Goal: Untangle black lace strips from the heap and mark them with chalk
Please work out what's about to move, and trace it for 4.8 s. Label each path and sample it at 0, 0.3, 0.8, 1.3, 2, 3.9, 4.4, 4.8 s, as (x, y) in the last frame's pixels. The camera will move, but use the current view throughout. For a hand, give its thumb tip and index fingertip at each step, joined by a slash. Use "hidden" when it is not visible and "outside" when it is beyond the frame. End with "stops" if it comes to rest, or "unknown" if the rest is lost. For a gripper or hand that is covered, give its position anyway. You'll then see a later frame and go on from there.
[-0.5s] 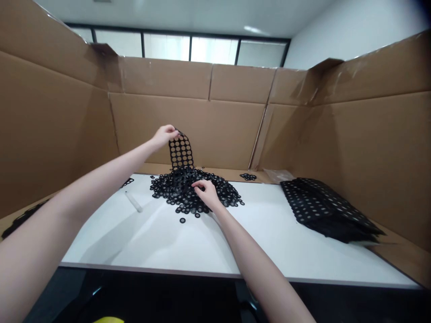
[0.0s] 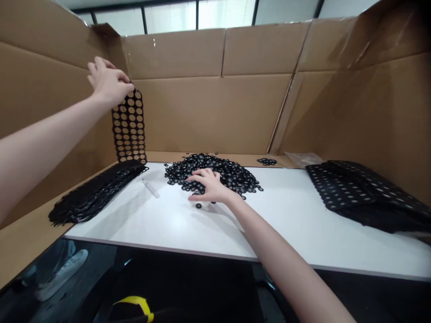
black open-hole lattice strip: (129, 128) (120, 139) (113, 148) (107, 181) (105, 194) hidden hidden hidden
black dotted lace strip: hidden hidden hidden hidden hidden (377, 175) (382, 161) (380, 101)
left hand: (140, 84)/(129, 85) (127, 110)/(119, 110) (89, 137)/(88, 140) (71, 186)/(66, 206) (130, 156)/(127, 156) (421, 200)/(410, 201) (394, 161)/(397, 170) (343, 87)/(353, 88)
right hand: (190, 198)/(188, 183) (186, 204)/(179, 191) (199, 192)/(191, 187) (200, 193)/(191, 189) (200, 190)/(193, 185) unknown

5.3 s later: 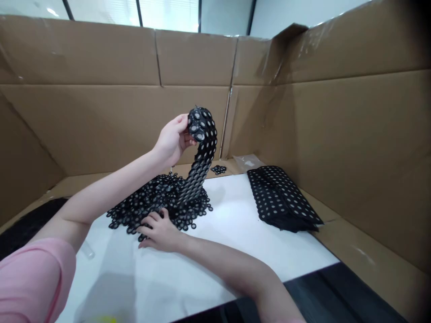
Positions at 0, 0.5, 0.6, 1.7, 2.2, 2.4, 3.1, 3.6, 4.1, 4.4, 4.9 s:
black dotted lace strip: (204, 157) (131, 211) (115, 230) (118, 282) (121, 281) (119, 281) (119, 281) (119, 281) (132, 269) (132, 267) (134, 265)
white marking pen: (88, 249) (88, 249) (88, 249) (88, 249) (88, 249) (77, 249) (68, 247) (128, 241) (155, 238) stops
left hand: (188, 116)/(195, 115) (102, 141)/(110, 143) (79, 171)/(83, 176) (71, 253)/(75, 255) (81, 254)/(87, 247) (82, 253)/(85, 249) (78, 247)/(74, 247) (118, 233)/(132, 247) (151, 226)/(156, 246) (147, 227)/(155, 246) (152, 227)/(154, 250)

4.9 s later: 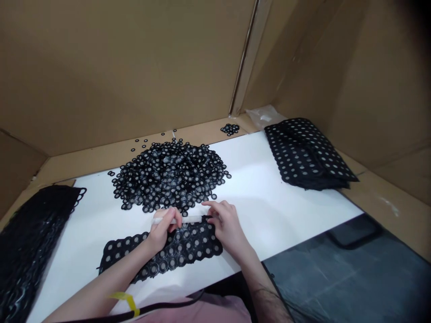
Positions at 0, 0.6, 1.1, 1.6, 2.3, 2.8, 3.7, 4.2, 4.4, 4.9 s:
black dotted lace strip: (163, 249) (162, 251) (162, 254) (162, 249) (168, 238) stops
left hand: (172, 208)/(179, 230) (176, 209)/(181, 229) (177, 208)/(179, 229) (178, 208)/(181, 222) (175, 209)/(184, 219) (175, 213)/(184, 225) (185, 220)/(194, 230) (190, 221)/(197, 232) (185, 217)/(190, 231) (190, 219)/(196, 232)
right hand: (217, 220)/(202, 206) (216, 219)/(205, 209) (219, 222)/(205, 211) (217, 213)/(203, 205) (217, 210)/(213, 207) (219, 210)/(216, 211) (223, 214)/(219, 213) stops

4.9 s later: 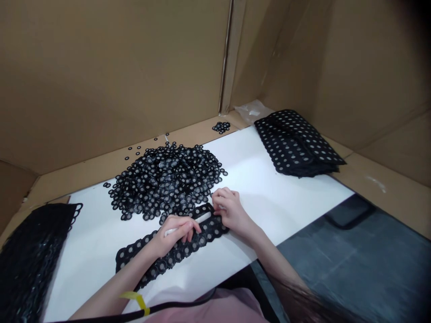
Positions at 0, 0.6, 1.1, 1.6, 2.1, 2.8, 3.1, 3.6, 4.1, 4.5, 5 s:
white marking pen: (189, 224) (185, 221) (190, 225) (191, 223) (182, 225) (189, 230) (193, 230) (191, 229) (191, 235) (192, 235) (196, 236)
left hand: (192, 221)/(199, 234) (187, 215)/(195, 227) (193, 221)/(200, 233) (194, 221)/(200, 231) (181, 219)/(186, 236) (190, 225)/(194, 241) (196, 227)/(199, 243) (194, 225)/(198, 240) (192, 232)/(195, 249) (193, 231)/(196, 248) (200, 234)/(203, 250)
right hand: (223, 212)/(218, 211) (216, 209)/(216, 210) (222, 211)/(217, 212) (220, 210)/(215, 211) (222, 214)/(218, 213) (226, 215)/(220, 214) (226, 216)/(219, 216) (221, 219)/(221, 218) (228, 221)/(225, 222) (228, 222)/(225, 222) (233, 226)/(225, 225)

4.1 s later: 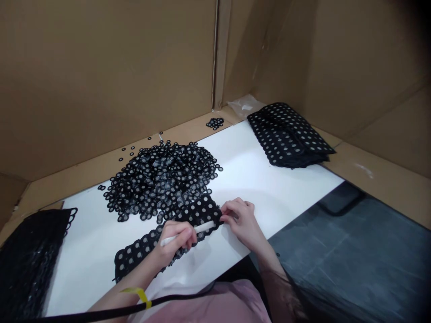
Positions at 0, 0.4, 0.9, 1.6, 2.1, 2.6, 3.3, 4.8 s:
white marking pen: (189, 232) (189, 232) (194, 233) (190, 233) (173, 224) (172, 223) (171, 225) (176, 229)
left hand: (189, 229)/(193, 246) (191, 227)/(195, 244) (197, 230)/(201, 246) (192, 231)/(198, 241) (169, 219)/(178, 230) (172, 219)/(179, 228) (172, 220)/(177, 231) (176, 224)/(180, 237)
right hand: (225, 216)/(222, 217) (225, 217)/(222, 217) (230, 220)/(222, 220) (205, 200)/(208, 204) (207, 200)/(210, 204) stops

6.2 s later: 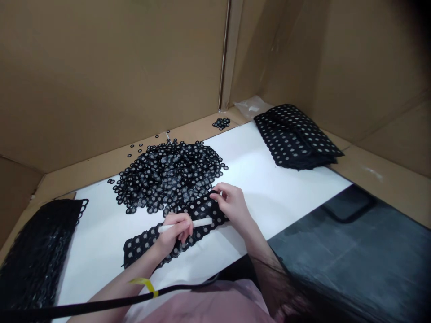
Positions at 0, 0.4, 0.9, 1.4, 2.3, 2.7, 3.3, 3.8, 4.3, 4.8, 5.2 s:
white marking pen: (186, 225) (191, 223) (192, 226) (170, 220) (171, 219) (173, 223) (174, 225) (180, 227) (175, 227) (185, 231) (176, 228)
left hand: (188, 220)/(190, 235) (197, 220)/(198, 235) (198, 221)/(203, 235) (170, 215)/(175, 218) (168, 217)/(174, 221) (173, 219)/(179, 224) (171, 222)/(176, 229) (183, 224)/(187, 234) (173, 223)/(177, 231) (188, 228)/(192, 241) (174, 224)/(180, 232)
right hand: (213, 193)/(213, 198) (209, 195)/(207, 199) (208, 202)/(210, 197) (212, 196)/(214, 201) (217, 194)/(217, 198) (217, 195)/(216, 198) (218, 194)/(216, 197) (215, 196)/(214, 200) (216, 193)/(214, 196) (214, 194)/(210, 197) (219, 193)/(216, 197)

